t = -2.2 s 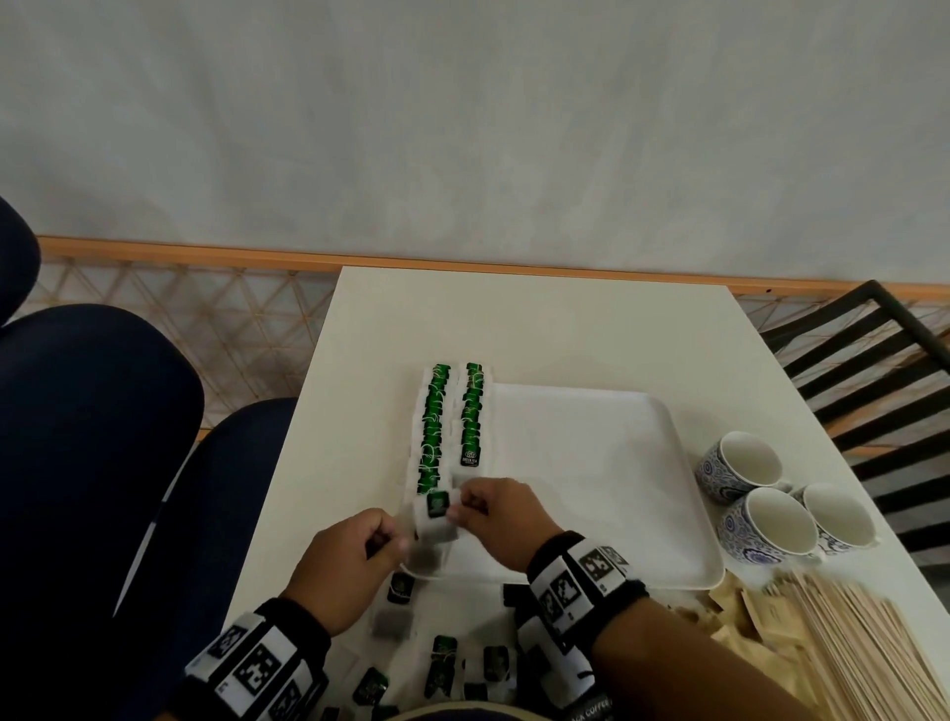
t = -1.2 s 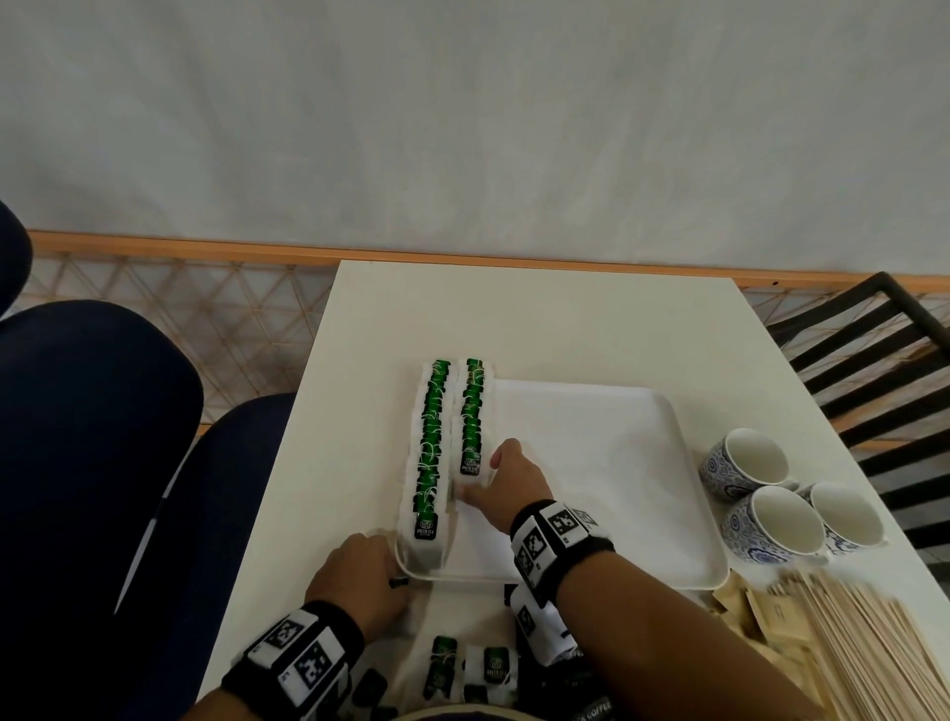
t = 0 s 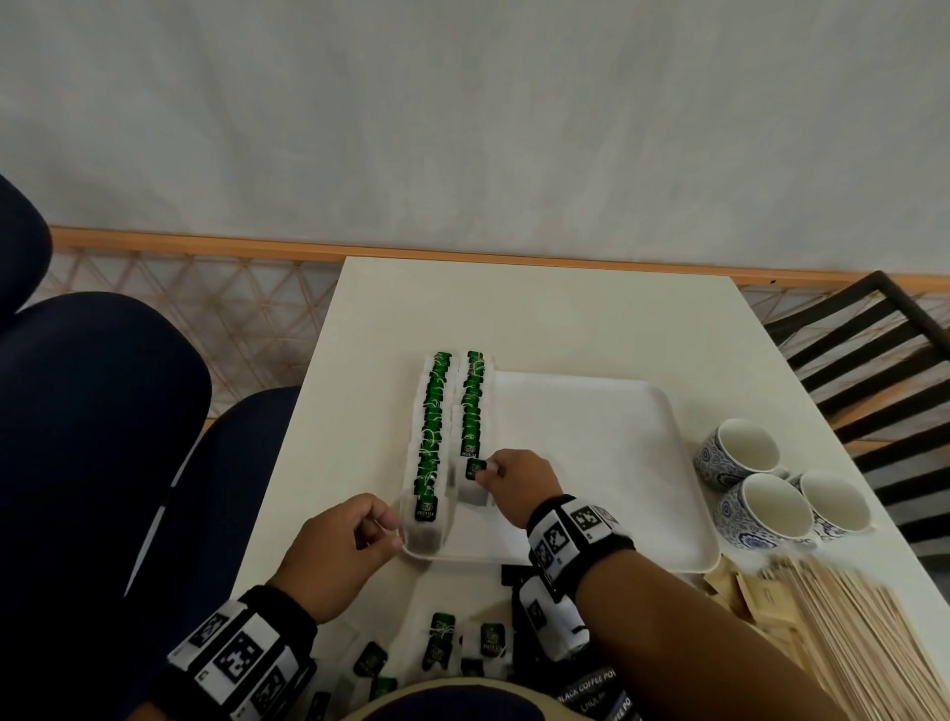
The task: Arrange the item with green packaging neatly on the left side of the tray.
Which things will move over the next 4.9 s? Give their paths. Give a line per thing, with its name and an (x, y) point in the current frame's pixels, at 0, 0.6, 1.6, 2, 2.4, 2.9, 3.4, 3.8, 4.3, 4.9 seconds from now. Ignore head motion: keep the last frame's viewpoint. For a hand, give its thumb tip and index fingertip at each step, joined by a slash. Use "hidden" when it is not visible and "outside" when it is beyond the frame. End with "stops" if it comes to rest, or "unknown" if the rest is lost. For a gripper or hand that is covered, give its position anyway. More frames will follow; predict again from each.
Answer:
green-label tea bag: hidden hidden (436, 650) (434, 638) (422, 605) (421, 540) (440, 514) (476, 495) (468, 477) (468, 463)
green-label tea bag: hidden hidden (362, 658) (363, 630) (379, 574) (396, 585) (385, 517) (387, 496) (384, 500) (411, 507)
left hand: (399, 542)/(394, 533) (396, 544)/(391, 541) (362, 661)/(351, 642) (374, 649)/(364, 623) (376, 569)/(363, 570) (412, 533)/(426, 555) (408, 507)/(398, 529) (392, 505)/(389, 529) (383, 518)/(395, 524) (399, 517)/(408, 528)
right hand: (483, 470)/(499, 484) (452, 494)/(487, 457) (433, 657)/(437, 623) (429, 639)/(431, 616) (429, 604)/(416, 580) (433, 523)/(430, 510) (435, 521)/(446, 513) (478, 487)/(480, 495) (450, 496)/(485, 466) (423, 493)/(438, 502)

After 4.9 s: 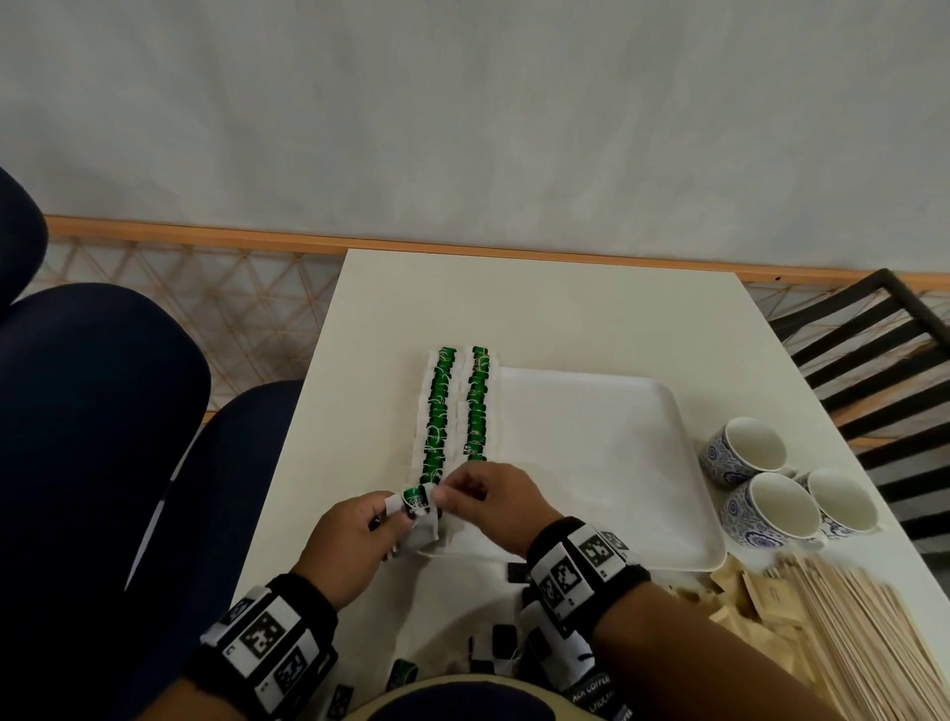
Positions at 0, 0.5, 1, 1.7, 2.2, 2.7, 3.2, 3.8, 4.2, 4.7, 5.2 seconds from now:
green-label tea bag: (419, 505) (481, 494) (475, 483) (474, 475) hidden hidden hidden hidden hidden hidden hidden
green-label tea bag: hidden (372, 526) (372, 526) (419, 518) (478, 503) (474, 493) (472, 489) (472, 489) (472, 489) (472, 489) hidden
green-label tea bag: hidden hidden hidden hidden hidden hidden hidden hidden (473, 598) (494, 542) (476, 523)
green-label tea bag: hidden hidden hidden hidden hidden hidden hidden hidden (403, 613) (399, 579) (409, 565)
left hand: (406, 515)/(415, 527) (402, 519)/(404, 532) (401, 522)/(406, 532) (421, 531)/(415, 473) (408, 529)/(400, 484) (403, 534)/(395, 491) (412, 596)/(409, 579) (408, 686)/(401, 650) (404, 608)/(409, 604) (393, 565)/(385, 574) (404, 568)/(399, 567)
right hand: (431, 491)/(446, 500) (483, 487)/(498, 503) (461, 499)/(497, 474) (426, 523)/(443, 527) (489, 499)/(507, 518) (463, 525)/(490, 485) (460, 540)/(479, 509) (494, 630)/(497, 613) (477, 601)/(497, 595) (502, 522)/(496, 520) (479, 512)/(478, 499)

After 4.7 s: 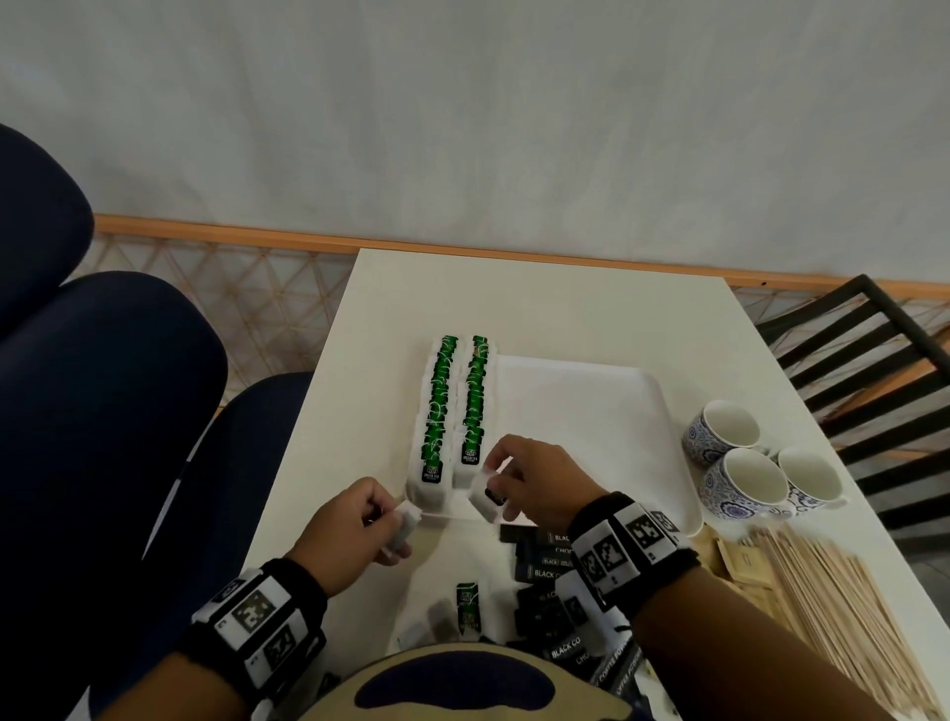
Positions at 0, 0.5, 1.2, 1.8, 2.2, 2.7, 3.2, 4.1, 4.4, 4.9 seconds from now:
green-label tea bag: (487, 495) (471, 484) (472, 465) hidden hidden hidden hidden hidden hidden hidden
green-label tea bag: (401, 525) (410, 515) (404, 507) (416, 485) (417, 486) (438, 478) (467, 470) stops
left hand: (396, 514)/(388, 521) (406, 518)/(401, 516) (405, 508)/(401, 504) (413, 495)/(408, 428) (422, 500)/(426, 437) (437, 492)/(429, 437) (410, 493)/(408, 443) (425, 561)/(419, 538) (426, 633)/(439, 573) (455, 651)/(440, 558)
right hand: (494, 478)/(489, 476) (474, 474)/(473, 465) (457, 497)/(476, 434) (432, 446)/(442, 484) (434, 483)/(444, 479) (433, 489)/(450, 491) (467, 472)/(489, 481) (460, 508)/(479, 467) (485, 588)/(458, 560) (467, 615)/(458, 555)

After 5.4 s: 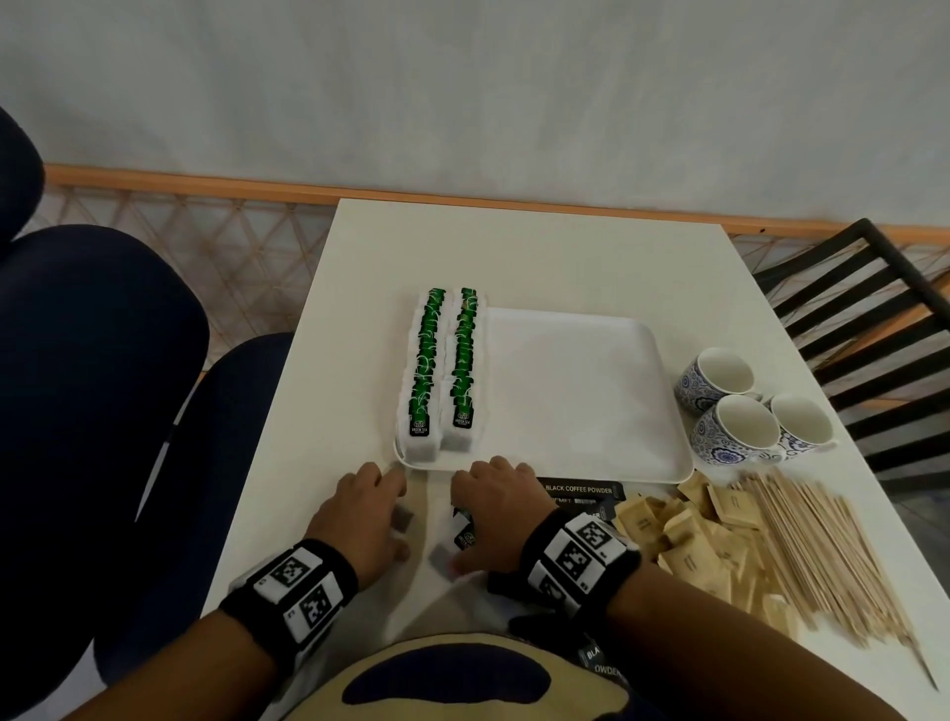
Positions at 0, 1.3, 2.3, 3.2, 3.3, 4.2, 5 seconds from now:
green-label tea bag: (462, 528) (455, 530) (461, 437) (460, 425) (459, 424) hidden hidden
green-label tea bag: (402, 517) (396, 518) (408, 482) (416, 450) (419, 439) (459, 436) (456, 434)
green-label tea bag: hidden (456, 527) (456, 527) (456, 527) (456, 527) (454, 529) (444, 543)
left hand: (413, 542)/(406, 493) (397, 524)/(390, 505) (402, 476)/(395, 465) (410, 474)/(420, 439) (412, 444)/(418, 436) (461, 498)/(455, 482) (461, 517)/(463, 500)
right hand: (443, 567)/(460, 501) (453, 535)/(460, 518) (469, 426)/(474, 426) (454, 424)/(471, 393) (460, 413)/(461, 398) (448, 455)/(474, 450) (449, 451)/(476, 416)

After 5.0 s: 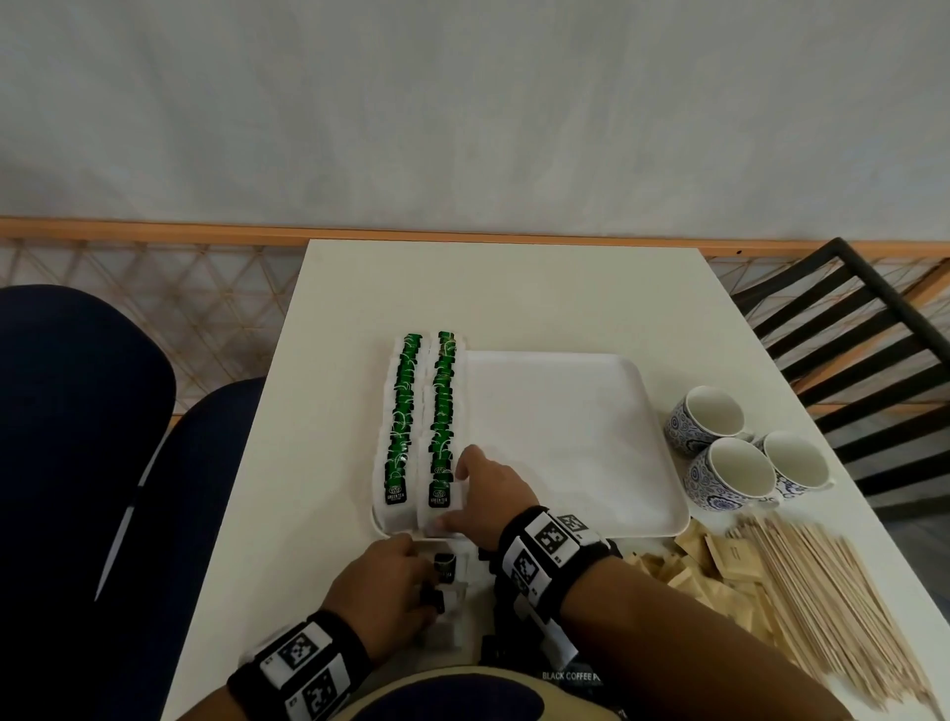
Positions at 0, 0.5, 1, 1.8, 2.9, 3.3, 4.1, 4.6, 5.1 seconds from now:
green-label tea bag: (433, 601) (420, 600) (410, 562) (395, 500) stops
green-label tea bag: (445, 566) (438, 576) (438, 589) (458, 542) (484, 512) (486, 498) (472, 504) (448, 498) (444, 501)
left hand: (447, 596)/(448, 573) (438, 609)/(434, 601) (436, 617)/(443, 600) (386, 495)/(389, 495) (420, 526)/(401, 468) (423, 527)/(392, 463) (446, 504)/(447, 494) (402, 502)/(413, 465) (386, 509)/(382, 485)
right hand: (431, 520)/(459, 477) (444, 577)/(463, 556) (446, 591)/(427, 562) (474, 527)/(442, 517) (474, 519)/(477, 515) (484, 505)/(487, 509) (472, 505)/(476, 507) (437, 506)/(457, 459) (444, 505)/(469, 502)

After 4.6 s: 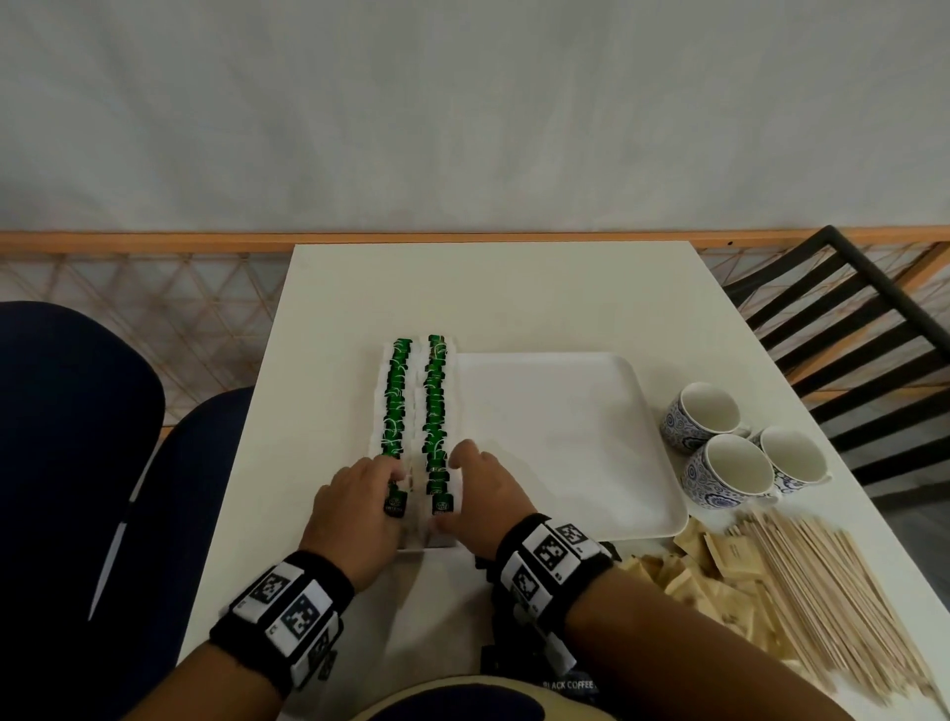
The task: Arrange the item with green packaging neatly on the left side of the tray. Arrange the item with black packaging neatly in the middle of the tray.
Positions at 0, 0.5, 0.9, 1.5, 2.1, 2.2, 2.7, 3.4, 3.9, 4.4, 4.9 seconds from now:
left hand: (395, 513)/(406, 474) (379, 520)/(374, 496) (380, 522)/(375, 490) (392, 502)/(356, 440) (382, 423)/(359, 390) (382, 418)/(365, 385) (383, 379)/(360, 356) (384, 370)/(363, 348) (373, 478)/(388, 454) (360, 592)/(378, 573) (346, 624)/(364, 600)
right hand: (431, 516)/(450, 466) (438, 514)/(464, 510) (453, 516)/(468, 525) (448, 472)/(468, 428) (448, 389)/(466, 379) (444, 384)/(461, 378) (455, 355)/(466, 356) (458, 340)/(464, 341) (489, 512)/(490, 474) outside/(557, 676) outside/(560, 706)

